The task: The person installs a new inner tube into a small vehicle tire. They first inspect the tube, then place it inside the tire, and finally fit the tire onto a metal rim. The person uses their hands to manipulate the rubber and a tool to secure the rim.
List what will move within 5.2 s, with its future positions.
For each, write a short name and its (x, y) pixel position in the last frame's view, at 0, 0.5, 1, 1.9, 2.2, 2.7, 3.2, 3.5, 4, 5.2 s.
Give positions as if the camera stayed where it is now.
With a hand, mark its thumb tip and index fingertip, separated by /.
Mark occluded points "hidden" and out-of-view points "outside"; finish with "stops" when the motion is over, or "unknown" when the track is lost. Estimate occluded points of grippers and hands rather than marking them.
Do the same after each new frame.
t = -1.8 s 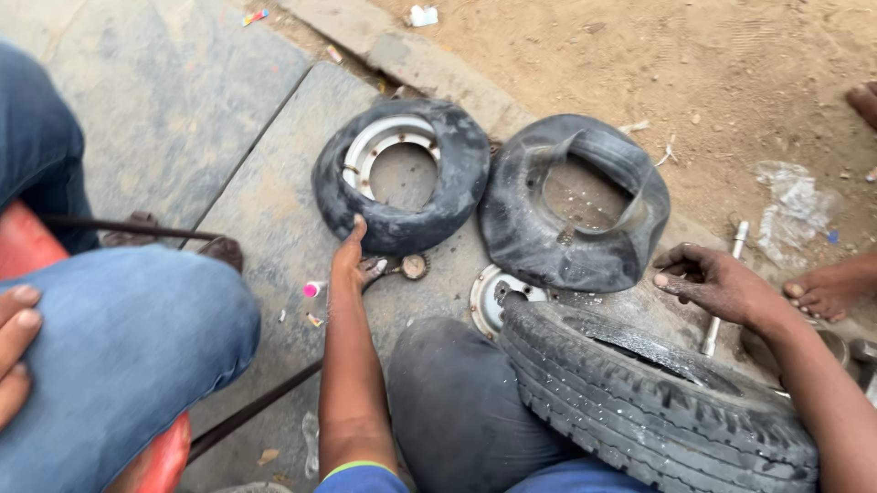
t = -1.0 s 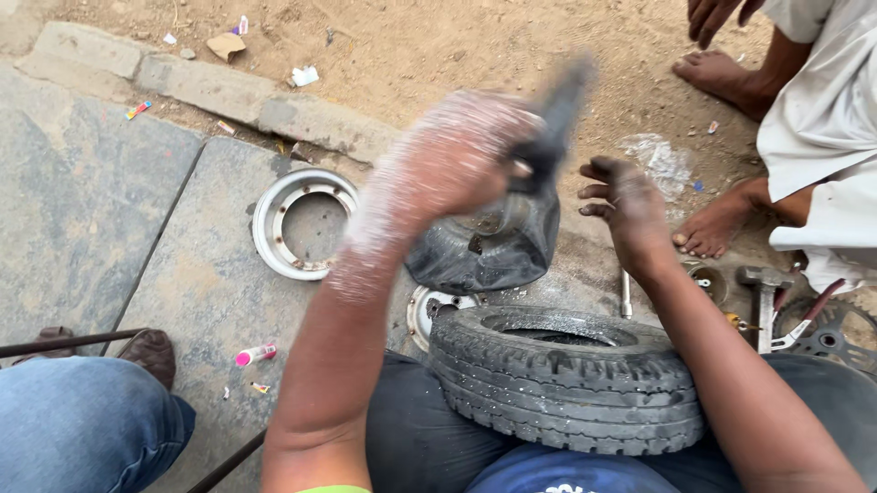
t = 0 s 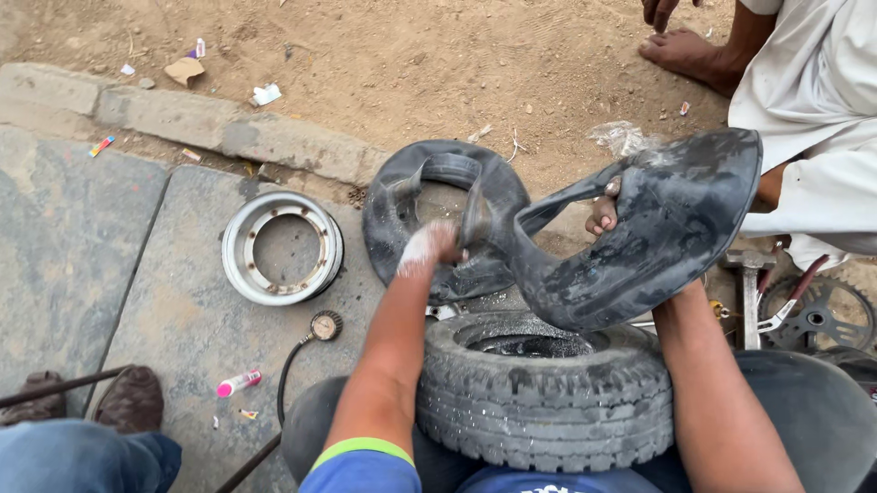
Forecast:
black rubber inner tube: (644, 230) (654, 215) (655, 152) hidden hidden (559, 180) (520, 296) (576, 280) hidden (531, 314)
dusty grey slit rubber tube: (445, 219) (446, 204) (468, 178) (479, 223) (500, 233) (490, 195) (542, 186) (570, 205) (556, 195) (518, 227)
left hand: (462, 258)/(455, 243) (463, 227)/(452, 232) (374, 113)/(433, 99) (465, 190)/(451, 158) (474, 160)/(477, 141) outside/(495, 22) (513, 93)/(518, 107) (518, 90)/(530, 106) (530, 115)/(516, 143) (483, 74)/(487, 108)
right hand: (677, 205)/(616, 195) (672, 183)/(629, 176) (659, 119)/(639, 102) (636, 409)/(555, 348) (521, 169)/(508, 163) (604, 149)/(589, 118) (572, 144)/(532, 126) (572, 144)/(523, 129) (539, 153)/(517, 129) (506, 181)/(489, 155)

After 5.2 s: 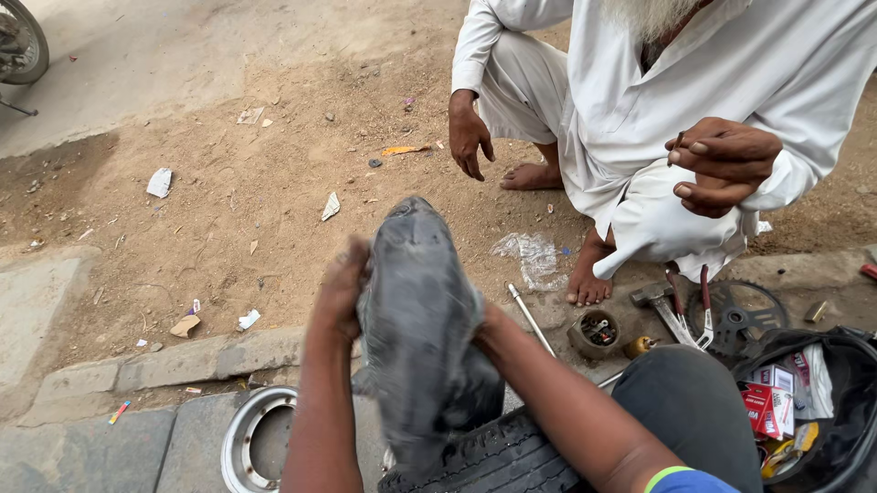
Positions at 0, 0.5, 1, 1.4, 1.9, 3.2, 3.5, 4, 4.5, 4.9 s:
black rubber inner tube: (473, 390) (467, 386) (464, 398) (427, 404) (330, 331) (470, 367) (473, 370) (487, 369) (464, 376) hidden
dusty grey slit rubber tube: (415, 322) (409, 336) (413, 331) (382, 346) (412, 323) (440, 310) (435, 309) (458, 308) (429, 320) (435, 324)
left hand: (355, 241)/(385, 256) (346, 313)/(389, 297) (392, 332)/(373, 305) (359, 368)/(368, 313) (392, 340)/(376, 312) (428, 320)/(417, 291) (370, 310)/(402, 282) (421, 306)/(424, 291) (397, 294)/(385, 275) (370, 295)/(361, 289)
right hand: (415, 297)/(403, 285) (434, 326)/(427, 316) (414, 317)/(401, 305) (415, 394)/(391, 361) (415, 315)/(404, 285) (432, 281)/(428, 247) (458, 290)/(452, 258) (439, 281)/(442, 228) (466, 327)/(453, 310) (428, 306)/(418, 293)

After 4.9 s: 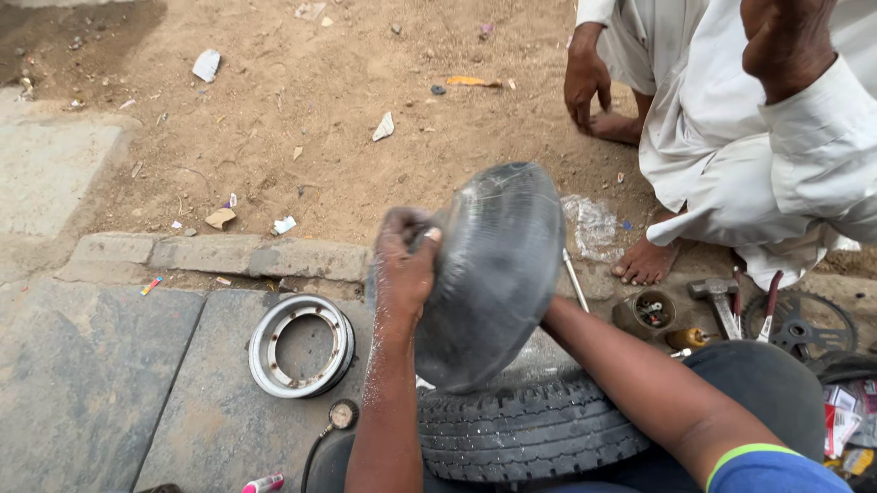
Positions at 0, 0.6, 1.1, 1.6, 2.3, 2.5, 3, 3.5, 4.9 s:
dusty grey slit rubber tube: (486, 274) (495, 277) (508, 284) (496, 278) (408, 259) (394, 262) (364, 245) (422, 268) (461, 283)
left hand: (435, 228)/(426, 220) (437, 237)/(448, 231) (461, 247)/(451, 259) (420, 263)/(478, 259) (316, 289)/(357, 205) (343, 287)/(364, 207) (392, 237)/(386, 209) (278, 240)/(341, 186) (434, 235)/(443, 236)
right hand: (480, 254)/(468, 239) (517, 233)/(502, 232) (534, 220)/(515, 223) (513, 232)/(504, 214) (441, 312)/(429, 291) (441, 289)/(431, 286) (474, 289)/(489, 235) (456, 291)/(439, 288) (475, 258)/(460, 250)

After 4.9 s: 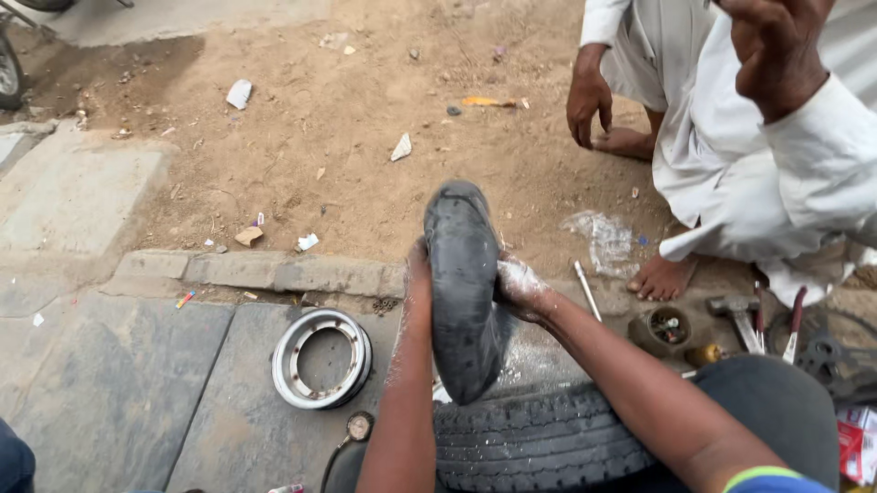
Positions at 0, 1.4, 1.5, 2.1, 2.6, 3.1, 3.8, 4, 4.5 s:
dusty grey slit rubber tube: (463, 290) (492, 270) (524, 341) (508, 354) (499, 389) (476, 296) (457, 271) (460, 268) (479, 252)
left hand: (435, 244)/(445, 244) (567, 294)/(568, 277) (579, 331)/(575, 312) (526, 389)/(498, 337) (460, 412)/(431, 403) (458, 308)/(459, 308) (469, 237)/(463, 220) (462, 228)/(460, 214) (465, 217)/(461, 204)
right hand: (475, 265)/(460, 257) (533, 289)/(511, 277) (498, 269)/(477, 276) (563, 390)/(549, 333) (486, 389)/(511, 391) (478, 263)/(485, 272) (522, 231)/(484, 251) (504, 243)/(478, 252) (536, 243)/(525, 229)

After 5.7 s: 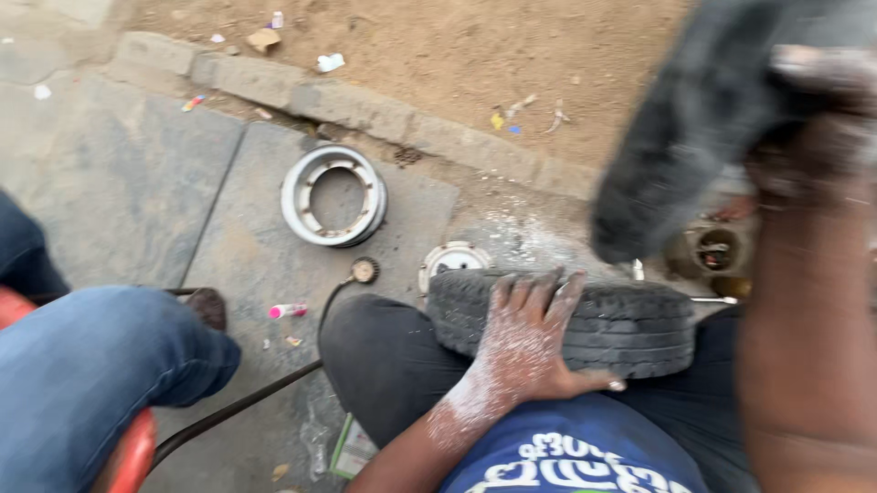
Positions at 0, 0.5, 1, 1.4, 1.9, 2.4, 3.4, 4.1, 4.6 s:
dusty grey slit rubber tube: (699, 116) (722, 158) (747, 201) (631, 193) (622, 196) (639, 193) (614, 173) (723, 217) (593, 163)
small black treaded tire: (562, 323) (537, 245) (529, 218) (517, 222) (506, 252) (527, 258) (518, 201) (560, 224) (468, 233)
left hand: (615, 390)/(577, 277) (581, 248)/(527, 184) (575, 205)/(514, 149) (538, 313)/(533, 306) (531, 312)/(528, 269) (526, 301)/(526, 277) (536, 276)/(534, 275) (528, 283)/(528, 281) (529, 281)/(527, 278)

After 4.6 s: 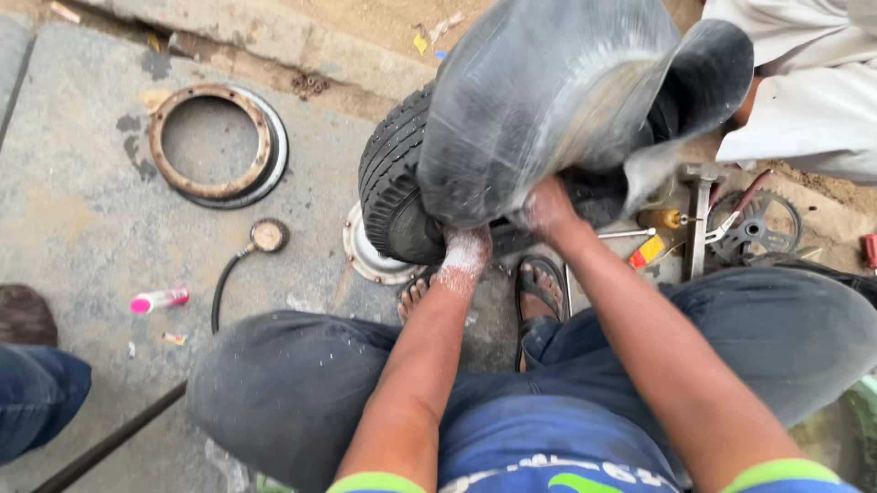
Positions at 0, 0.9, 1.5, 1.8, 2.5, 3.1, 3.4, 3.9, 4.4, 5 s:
dusty grey slit rubber tube: (569, 103) (537, 132) (583, 131) (567, 138) (828, 200) (596, 98) (596, 132) (597, 142) (773, 106) (487, 135)
small black treaded tire: (411, 178) (410, 187) (428, 179) (410, 184) (501, 158) (436, 135) (443, 149) (451, 142) (499, 132) (414, 243)
left hand: (482, 232)/(478, 228) (485, 230)/(482, 226) (484, 230)/(481, 228) (486, 231)/(483, 229) (483, 237)/(480, 235) (493, 213)/(490, 194) (497, 213)/(493, 193) (500, 219)/(495, 200) (486, 225)/(483, 223) (486, 225)/(485, 213)
right hand: (506, 202)/(506, 180) (489, 201)/(484, 174) (479, 190)/(473, 158) (503, 217)/(503, 181) (807, 200)/(828, 138) (489, 199)/(488, 167) (495, 215)/(494, 186) (544, 201)/(538, 184) (763, 157)/(771, 110) (561, 193)/(570, 160)

